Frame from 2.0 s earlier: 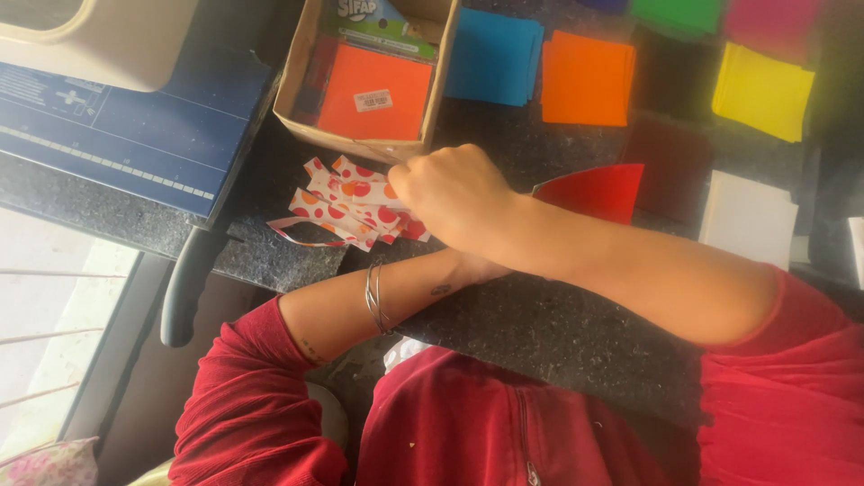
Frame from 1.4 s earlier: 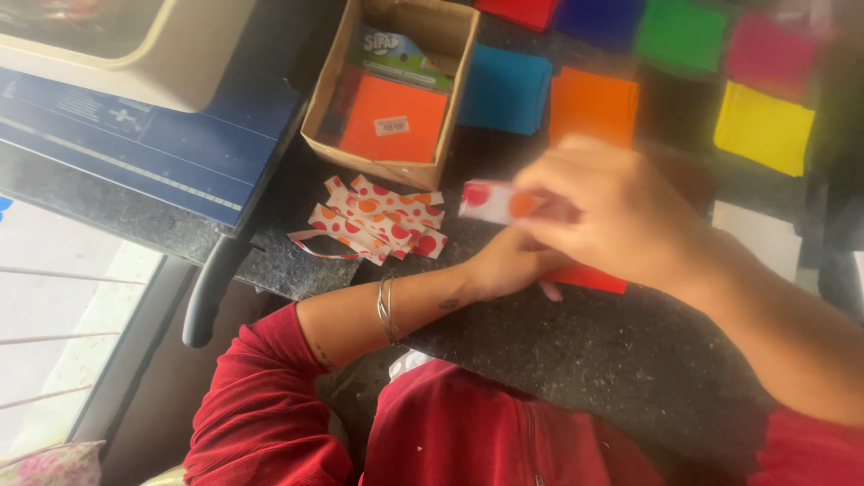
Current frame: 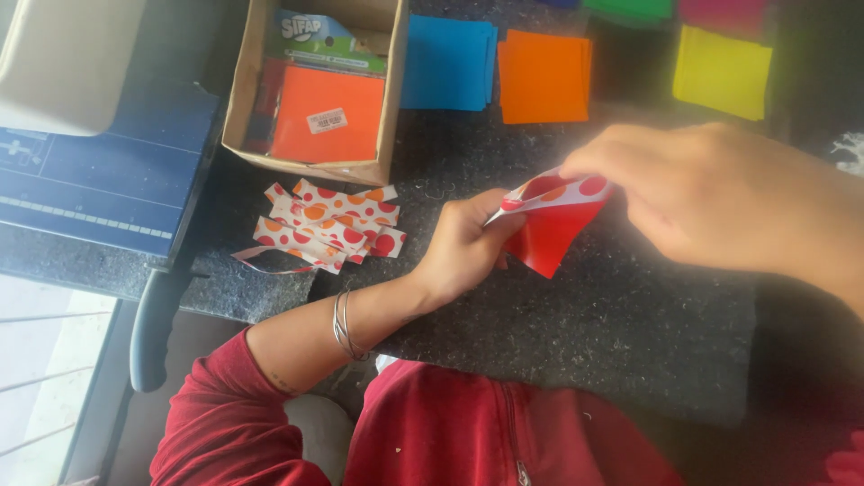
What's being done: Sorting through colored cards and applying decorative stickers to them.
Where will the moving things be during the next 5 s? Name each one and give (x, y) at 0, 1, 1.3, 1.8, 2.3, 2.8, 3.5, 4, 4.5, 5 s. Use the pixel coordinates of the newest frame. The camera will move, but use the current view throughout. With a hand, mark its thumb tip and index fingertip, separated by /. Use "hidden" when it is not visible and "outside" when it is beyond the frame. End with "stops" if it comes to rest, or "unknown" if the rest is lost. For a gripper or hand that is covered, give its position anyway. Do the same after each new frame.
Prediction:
red-topped stack of colored cards: (553, 227) (538, 215) (546, 208) (558, 229) (550, 260) (568, 197) (559, 207) stops
polka-dot paper band: (556, 193) (548, 209) (539, 214) (542, 224) (553, 243) (564, 206) (559, 210) (556, 209) (553, 212) (553, 216)
left hand: (521, 212)/(535, 207) (523, 215)/(523, 196) (525, 228)/(529, 192) (534, 245)/(549, 234) (544, 246)/(554, 235) (553, 242)/(545, 183) (535, 206)/(542, 196) (539, 204)/(541, 193) (537, 205)/(538, 194) (529, 202)/(537, 197)
right hand: (641, 187)/(578, 181) (588, 232)/(568, 191) (580, 230)/(577, 166) (538, 251)/(530, 207) (529, 225)/(530, 208) (578, 206)/(594, 190) (572, 209)/(580, 205) (576, 203)/(574, 203) (571, 204)/(577, 206) (566, 208)/(572, 199)

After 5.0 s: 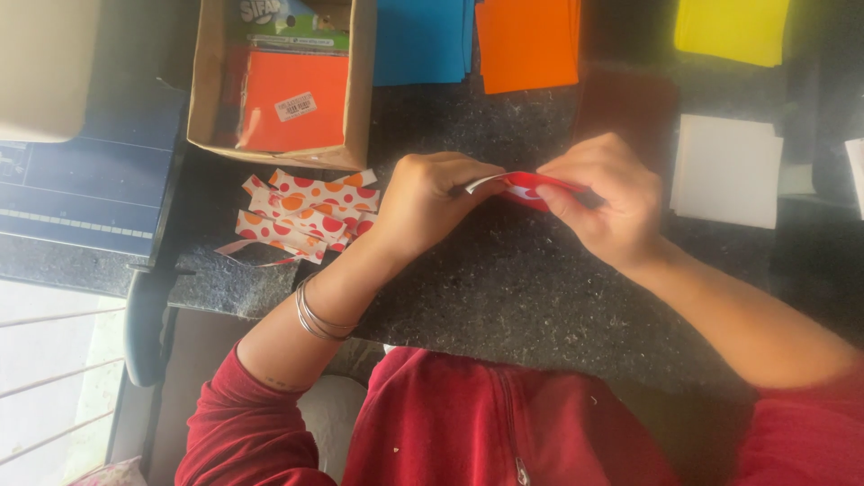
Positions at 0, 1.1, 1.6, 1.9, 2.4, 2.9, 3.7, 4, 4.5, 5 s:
red-topped stack of colored cards: (529, 186) (529, 179) (530, 180) (526, 177) (520, 177) (530, 220) (507, 256) (486, 239) stops
polka-dot paper band: (524, 193) (524, 191) (526, 183) (517, 181) (521, 185) (534, 215) (513, 250) (503, 248) stops
left hand: (500, 179)/(508, 173) (512, 187)/(517, 179) (490, 178)/(500, 168) (488, 180)/(498, 169) (509, 189)/(503, 177) (514, 207)/(526, 199) (481, 232)/(447, 237) (478, 219)/(440, 229) (498, 177)/(489, 175) (391, 68)/(452, 78)
right hand: (536, 183)/(542, 174) (533, 184)/(537, 184) (540, 175)/(547, 176) (536, 177)/(545, 177) (520, 198)/(533, 172) (549, 204)/(547, 200) (576, 210)/(571, 198) (684, 298)/(694, 258) outside (463, 12)/(459, 20)

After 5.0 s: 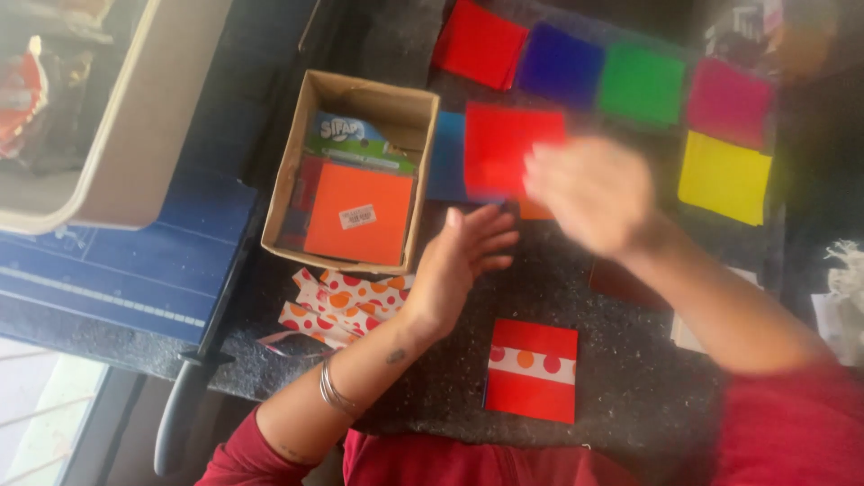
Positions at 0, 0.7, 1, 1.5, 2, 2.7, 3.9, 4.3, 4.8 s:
red-topped bunch of assorted colored cards: (513, 151) (536, 293) (533, 287) (520, 267) (536, 280) (518, 270) (519, 337) (514, 392) (485, 305)
left hand: (459, 213)/(502, 213) (505, 263)/(507, 265) (502, 257)/(507, 255) (495, 236)/(496, 229) (502, 265)/(495, 221) (490, 249)/(486, 240) (489, 290)/(482, 271) (484, 338)/(489, 322) (457, 284)/(455, 273)
right hand: (527, 180)/(523, 186) (577, 99)/(560, 94) (579, 87)/(568, 92) (568, 284)/(567, 277) (650, 107)/(644, 110) (608, 220)/(624, 225) (571, 279)/(598, 248) (475, 209)/(478, 197) (474, 210)/(483, 212)

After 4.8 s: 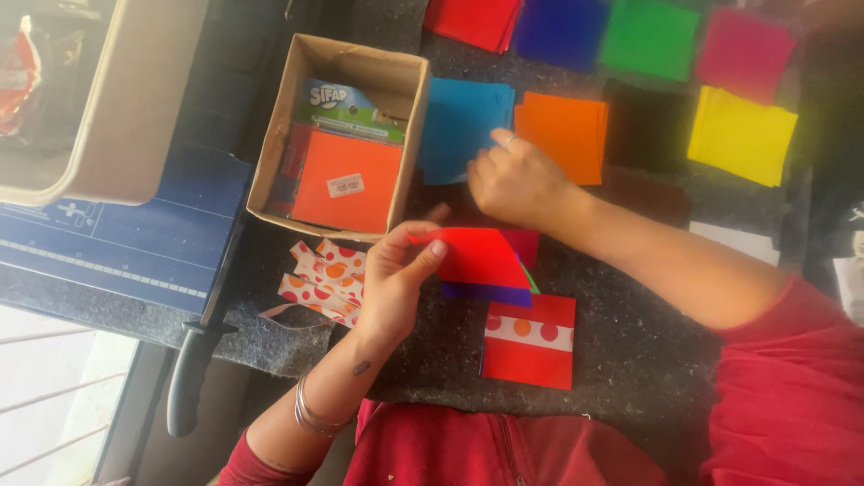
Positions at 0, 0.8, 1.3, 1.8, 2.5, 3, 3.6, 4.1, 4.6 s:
red-topped bunch of assorted colored cards: (479, 262) (524, 300) (481, 280) (472, 282) (485, 266) (472, 287) (485, 289) (471, 288) (478, 295)
left hand: (452, 242)/(450, 232) (485, 273)/(487, 270) (450, 252)/(428, 208) (446, 239)/(447, 225) (456, 245)/(460, 237) (450, 250)/(448, 213) (452, 262)/(450, 257) (448, 255)/(453, 246) (459, 274)/(458, 216)
right hand: (473, 171)/(481, 173) (550, 250)/(541, 257) (552, 192)/(549, 162) (562, 185)/(559, 176) (530, 266)/(526, 264) (635, 174)/(636, 127) (652, 152)/(649, 153) (546, 285)/(543, 279) (749, 166)/(736, 169)

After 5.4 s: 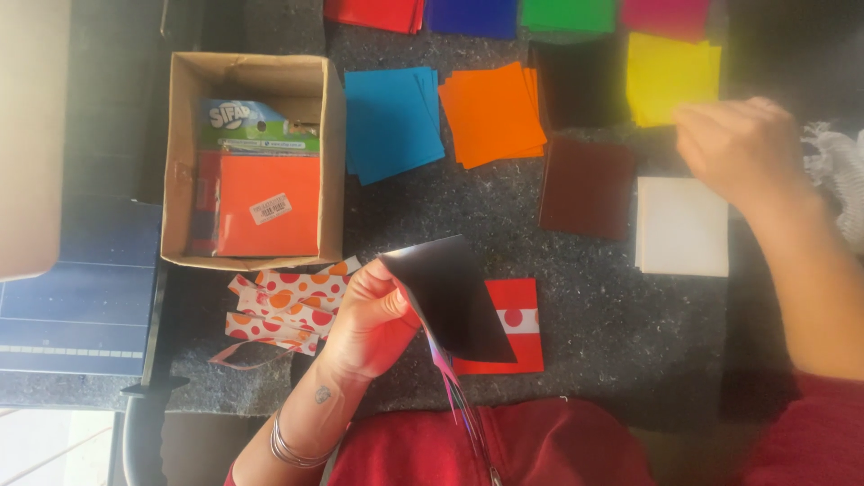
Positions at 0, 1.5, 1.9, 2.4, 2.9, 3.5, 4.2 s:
red-topped bunch of assorted colored cards: (448, 305) (433, 292) (485, 414) (488, 409) (499, 331) (485, 315) (488, 325)
left hand: (411, 294)/(422, 273) (395, 263)/(388, 237) (453, 371)/(465, 327) (465, 379)/(482, 361) (482, 311)/(499, 288) (464, 298)/(464, 264) (467, 309)/(475, 287)
right hand: (697, 114)/(691, 136) (587, 248)/(582, 209) (598, 233)/(590, 224) (607, 220)/(600, 217) (578, 282)/(588, 289) (703, 249)/(751, 217) (764, 244)/(789, 247)

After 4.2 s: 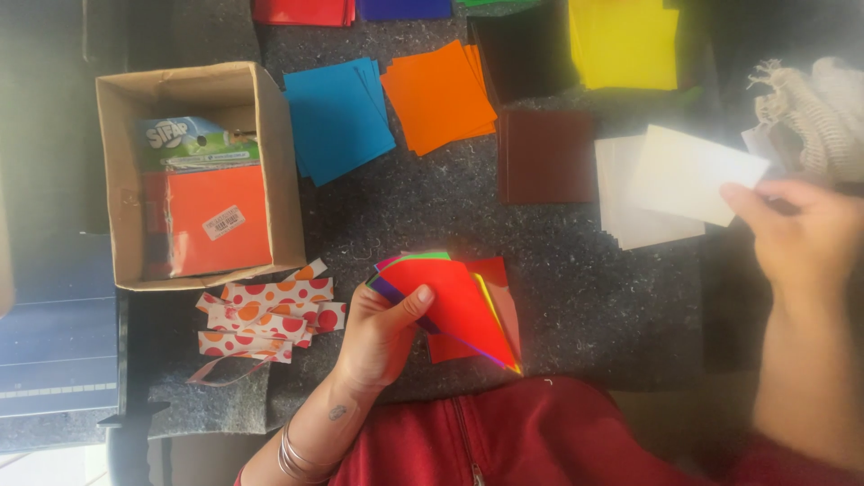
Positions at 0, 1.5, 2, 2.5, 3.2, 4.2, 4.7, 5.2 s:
red-topped bunch of assorted colored cards: (452, 305) (422, 215) (428, 202) (437, 204) (447, 200) (428, 211) (430, 209) (422, 217)
polka-dot paper band: hidden hidden hidden hidden hidden (391, 211) (414, 205) (358, 192)
left hand: (428, 292)/(436, 269) (420, 225)/(416, 213) (420, 215)/(421, 205) (421, 206)/(429, 198) (439, 214)/(437, 197) (415, 219)/(423, 206) (415, 219)/(424, 201) (414, 225)/(425, 208)
right hand: (725, 187)/(751, 187) (428, 239)/(460, 148) (484, 215)/(474, 132) (444, 242)/(414, 179) (311, 272)/(312, 273) (425, 210)/(415, 199) (420, 181)/(430, 194) (417, 217)/(419, 227)

